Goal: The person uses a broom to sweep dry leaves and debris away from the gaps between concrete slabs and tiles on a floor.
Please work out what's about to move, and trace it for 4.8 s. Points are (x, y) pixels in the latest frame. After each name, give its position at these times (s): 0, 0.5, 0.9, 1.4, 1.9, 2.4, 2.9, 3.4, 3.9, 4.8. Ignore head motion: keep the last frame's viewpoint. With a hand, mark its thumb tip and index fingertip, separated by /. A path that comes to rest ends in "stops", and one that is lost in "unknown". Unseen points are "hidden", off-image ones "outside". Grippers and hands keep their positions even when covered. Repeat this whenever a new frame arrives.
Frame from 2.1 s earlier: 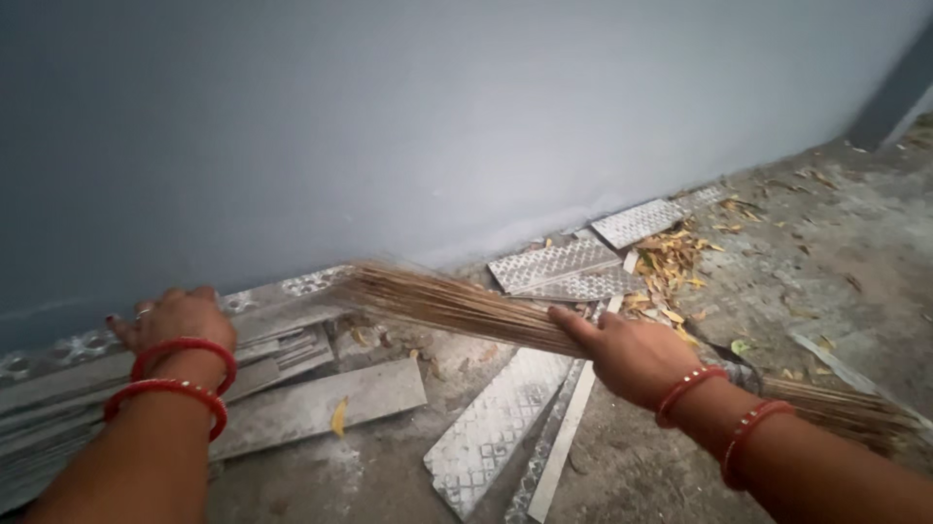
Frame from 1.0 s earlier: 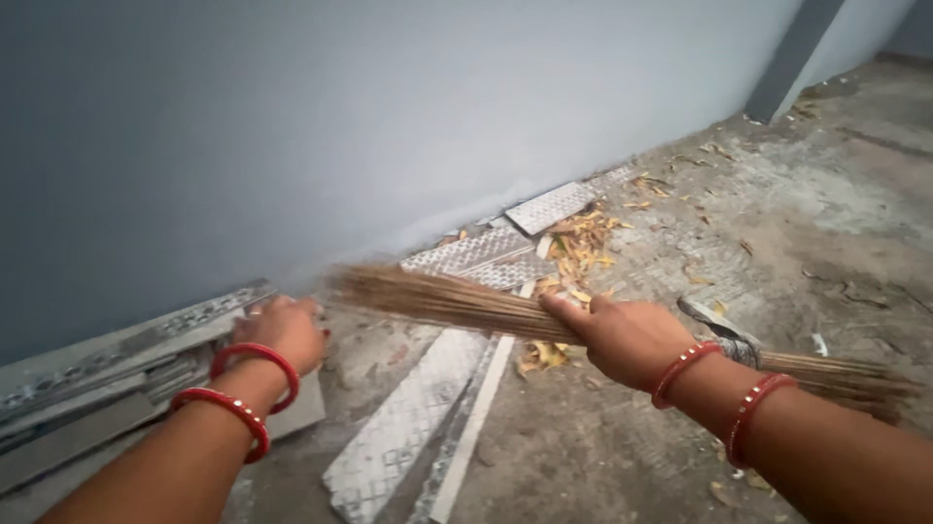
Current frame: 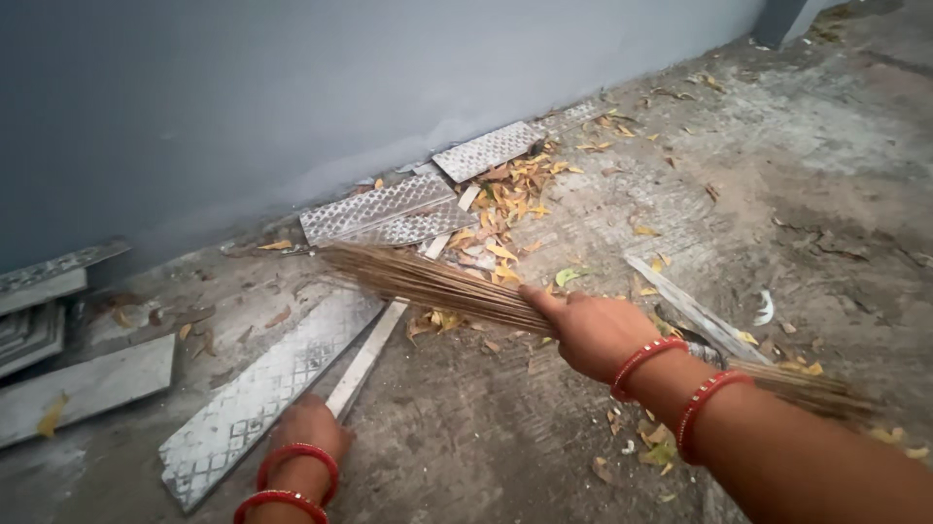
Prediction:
straw stick broom: (542, 313) (447, 299) (410, 281) (325, 317) (339, 327) (416, 375) (443, 318) (469, 312) (220, 301) (138, 322)
narrow white-edged tile strip: (382, 329) (315, 316) (221, 300) (128, 326) (109, 317) (25, 291) (74, 284) (73, 266) (90, 261) outside
long narrow patterned tile strip: (347, 361) (327, 343) (161, 339) (120, 332) (98, 323) (53, 282) (173, 286) (163, 269) (196, 287) (124, 285)
left hand: (341, 431)/(314, 415) (272, 377)/(267, 366) (150, 335)/(162, 321) (76, 344)/(88, 324) (12, 329)/(46, 323) outside/(14, 296) outside/(23, 282) outside/(11, 262) (90, 310)/(115, 282) outside
right hand: (569, 333)/(526, 293) (471, 316)/(443, 267) (437, 303)/(398, 234) (347, 343)/(315, 277) (354, 359)/(323, 272) (445, 403)/(385, 328) (468, 373)/(423, 286) (487, 351)/(473, 287) (215, 354)/(219, 226) (95, 424)/(116, 229)

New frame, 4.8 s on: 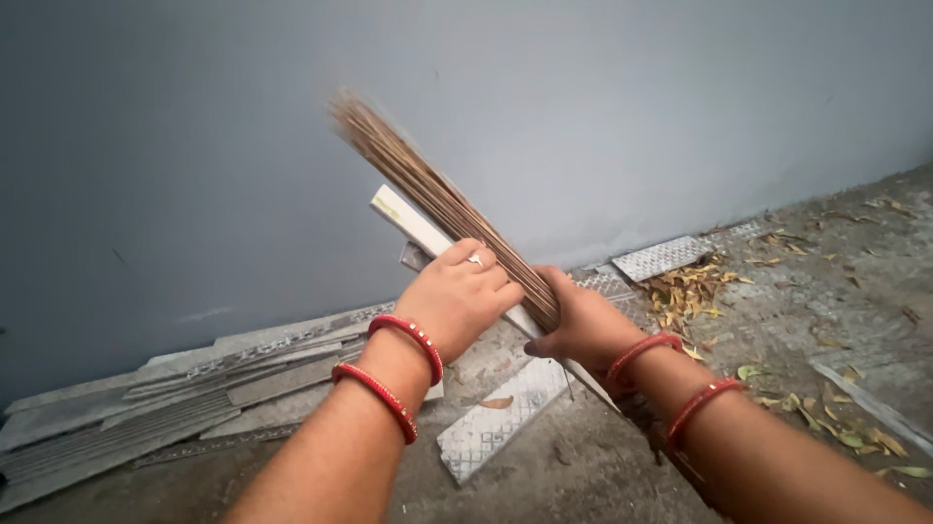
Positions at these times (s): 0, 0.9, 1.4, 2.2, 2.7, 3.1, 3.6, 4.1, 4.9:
straw stick broom: (545, 311) (511, 319) (508, 319) (599, 344) (541, 348) (500, 352) (461, 368) (454, 369) (479, 374)
narrow white-edged tile strip: (496, 295) (457, 300) (448, 288) (350, 298) (321, 315) (256, 321) (269, 331) (283, 370) (299, 393)
long narrow patterned tile strip: (481, 306) (472, 452) stops
left hand: (498, 302)/(504, 301) (457, 314)/(451, 276) (446, 257)/(413, 269) (277, 289)/(282, 290) (198, 337)/(202, 343) (148, 327)/(152, 330) (150, 331)/(152, 345) (192, 377)/(199, 389) (285, 325)/(298, 332)
right hand: (531, 353)/(533, 270) (517, 343)/(508, 291) (514, 337)/(509, 294) (622, 358)/(590, 322) (568, 368)/(533, 314) (531, 368)/(497, 323) (481, 382)/(456, 337) (473, 385)/(449, 343) (501, 386)/(472, 346)

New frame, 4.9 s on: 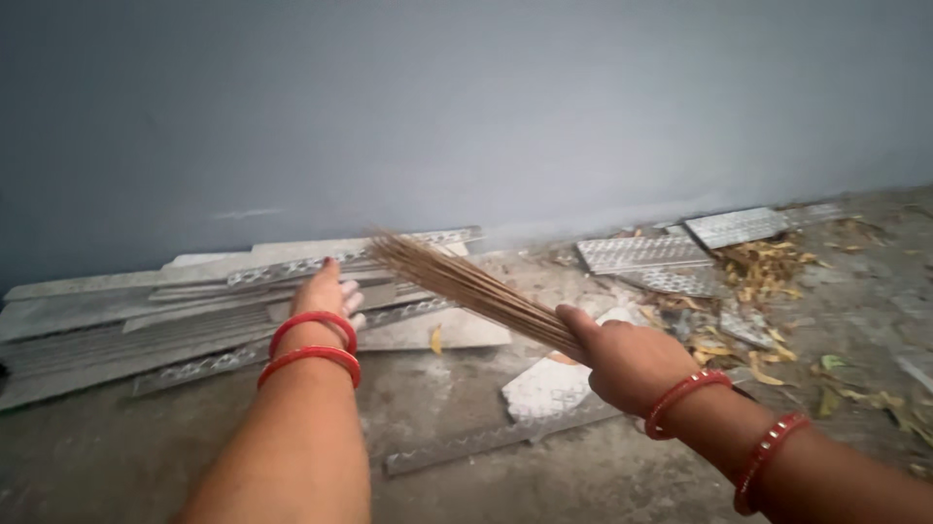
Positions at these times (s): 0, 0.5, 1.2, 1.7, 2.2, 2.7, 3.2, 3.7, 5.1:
straw stick broom: (574, 342) (719, 361) (780, 402) (809, 404) (825, 401) (866, 369) (891, 313) (770, 352) (783, 391)
long narrow patterned tile strip: (539, 429) (539, 429) (539, 429) (546, 417) (555, 417) (645, 319) (626, 177) (516, 235) (525, 281)
left hand: (321, 256)/(330, 266) (513, 294)/(466, 290) (600, 400)/(586, 380) (600, 402)/(599, 391) (591, 398)/(588, 391) (602, 322)/(594, 312) (589, 222)/(574, 202) (549, 246)/(542, 253) (498, 270)/(511, 289)
right hand: (606, 360)/(565, 308) (762, 389)/(701, 334) (816, 422)/(756, 375) (846, 422)/(788, 381) (868, 422)/(802, 377) (880, 405)/(849, 328) (888, 347)/(892, 259) (794, 384)/(746, 303) (814, 397)/(767, 360)

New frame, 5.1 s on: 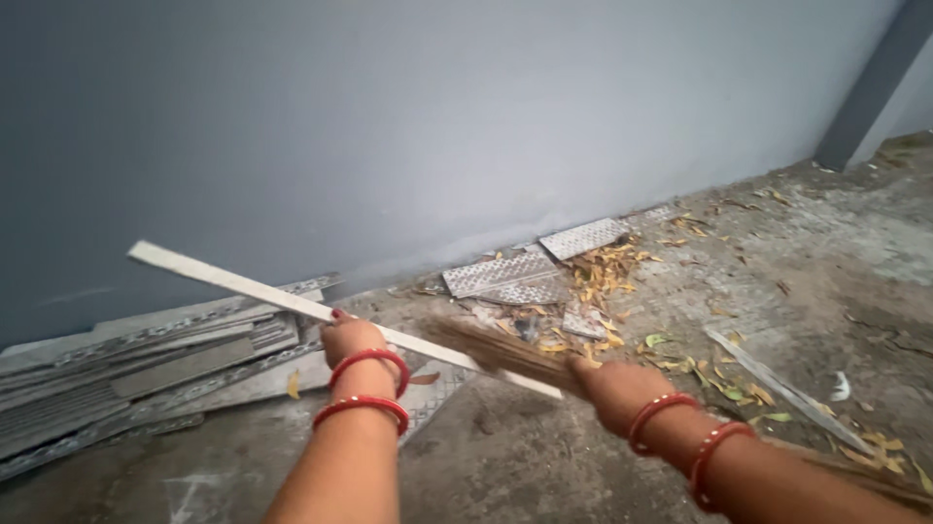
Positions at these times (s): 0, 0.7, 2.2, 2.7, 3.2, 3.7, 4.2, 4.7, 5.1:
straw stick broom: (574, 381) (481, 353) (600, 340) (489, 362) (493, 331) (523, 335) (521, 344) (566, 335) (585, 339)
long narrow patterned tile strip: (343, 319) (153, 391) (219, 400) (237, 377) (256, 368) (364, 347) stops
left hand: (335, 310)/(356, 324) (211, 400)/(196, 412) (333, 308)/(336, 325) (338, 333)/(342, 326) (357, 340)/(354, 329) (473, 324)/(466, 347) (440, 310)/(407, 329) (444, 326)/(411, 332) (438, 346)/(415, 335)
right hand: (592, 383)/(565, 357) (508, 360)/(470, 329) (626, 360)/(596, 318) (477, 380)/(462, 343) (477, 321)/(470, 329) (522, 357)/(515, 317) (524, 361)/(501, 317) (555, 349)/(546, 315) (575, 345)/(580, 335)

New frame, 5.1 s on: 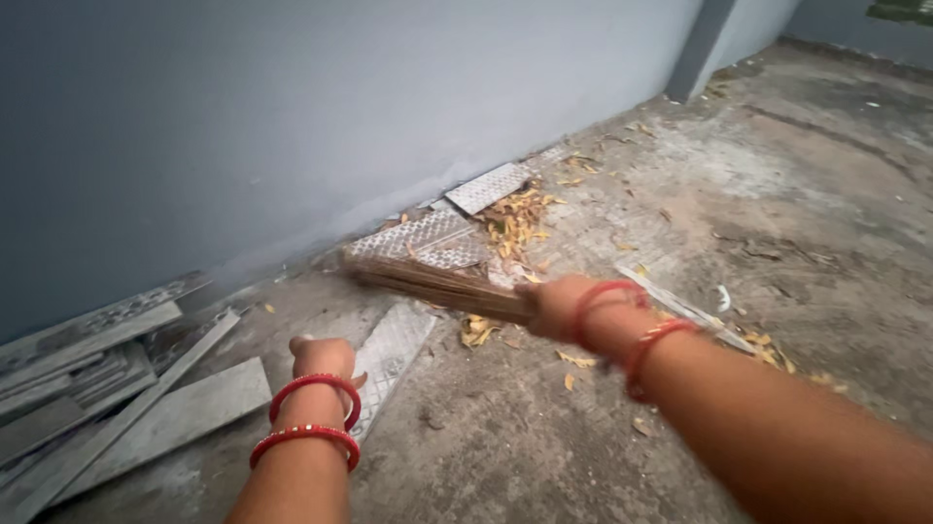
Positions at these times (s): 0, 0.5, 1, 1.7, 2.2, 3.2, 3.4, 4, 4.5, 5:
straw stick broom: (525, 309) (661, 315) (768, 372) (827, 329) (674, 357) (610, 351) (606, 351) (525, 379) stops
wide white patterned broken tile: (375, 371) (375, 371) (375, 371) (375, 371) (375, 371) (375, 371) (375, 371) (346, 384) (342, 384) (363, 382)
left hand: (341, 348)/(307, 338) (377, 352)/(349, 334) (475, 333)/(451, 310) (567, 335)/(543, 321) (567, 345)/(551, 333) (445, 395)/(425, 382) (411, 407)/(378, 396) (305, 432)/(256, 469) (328, 430)/(251, 430) (358, 456)/(280, 422)
right hand: (517, 318)/(517, 304) (652, 333)/(633, 299) (773, 401)/(736, 361) (847, 356)/(801, 313) (700, 373)/(653, 340) (618, 340)/(626, 368) (609, 370)/(592, 324) (534, 392)/(515, 357) (527, 394)/(510, 357) (534, 394)/(515, 356)

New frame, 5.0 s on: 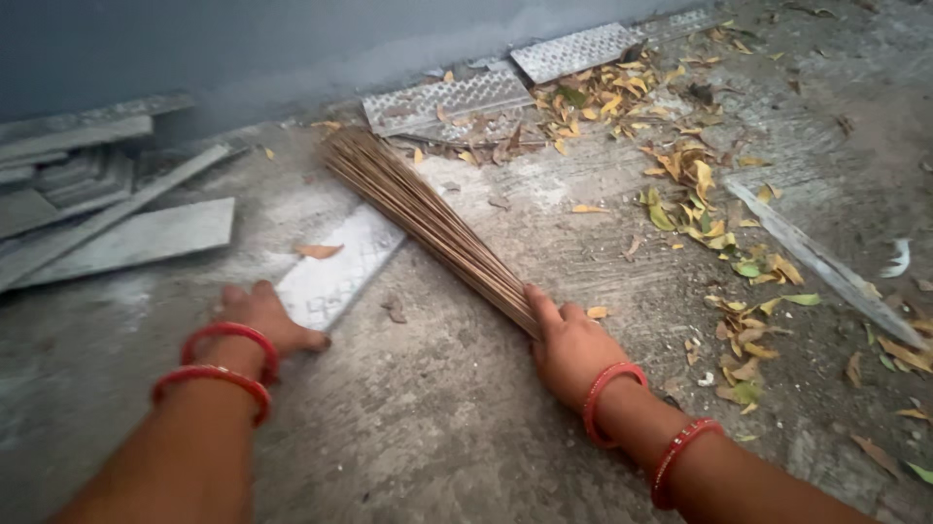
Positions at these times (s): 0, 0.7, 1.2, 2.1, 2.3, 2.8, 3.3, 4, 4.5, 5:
straw stick broom: (535, 320) (591, 384) (616, 367) (827, 184) (788, 244) (799, 288) (525, 355) (610, 209) (749, 295) (757, 223)
wide white patterned broken tile: (332, 274) (325, 194) outside (271, 270) (246, 253) (292, 260) (216, 270) (130, 107) (58, 99) (116, 244)
left hand: (326, 350)/(260, 294) (327, 254)/(254, 126) (224, 191)/outside (226, 182)/(314, 134) (172, 193)/(336, 128) (271, 87)/(308, 104) (38, 102)/outside outside outside outside
right hand: (540, 342)/(532, 288) (622, 420)/(588, 314) (654, 428)/(615, 289) (775, 273)/(751, 139) (767, 343)/(746, 186) (752, 334)/(739, 206) (473, 486)/(493, 256) (614, 304)/(586, 111) (791, 371)/(710, 247) (708, 297)/(667, 121)

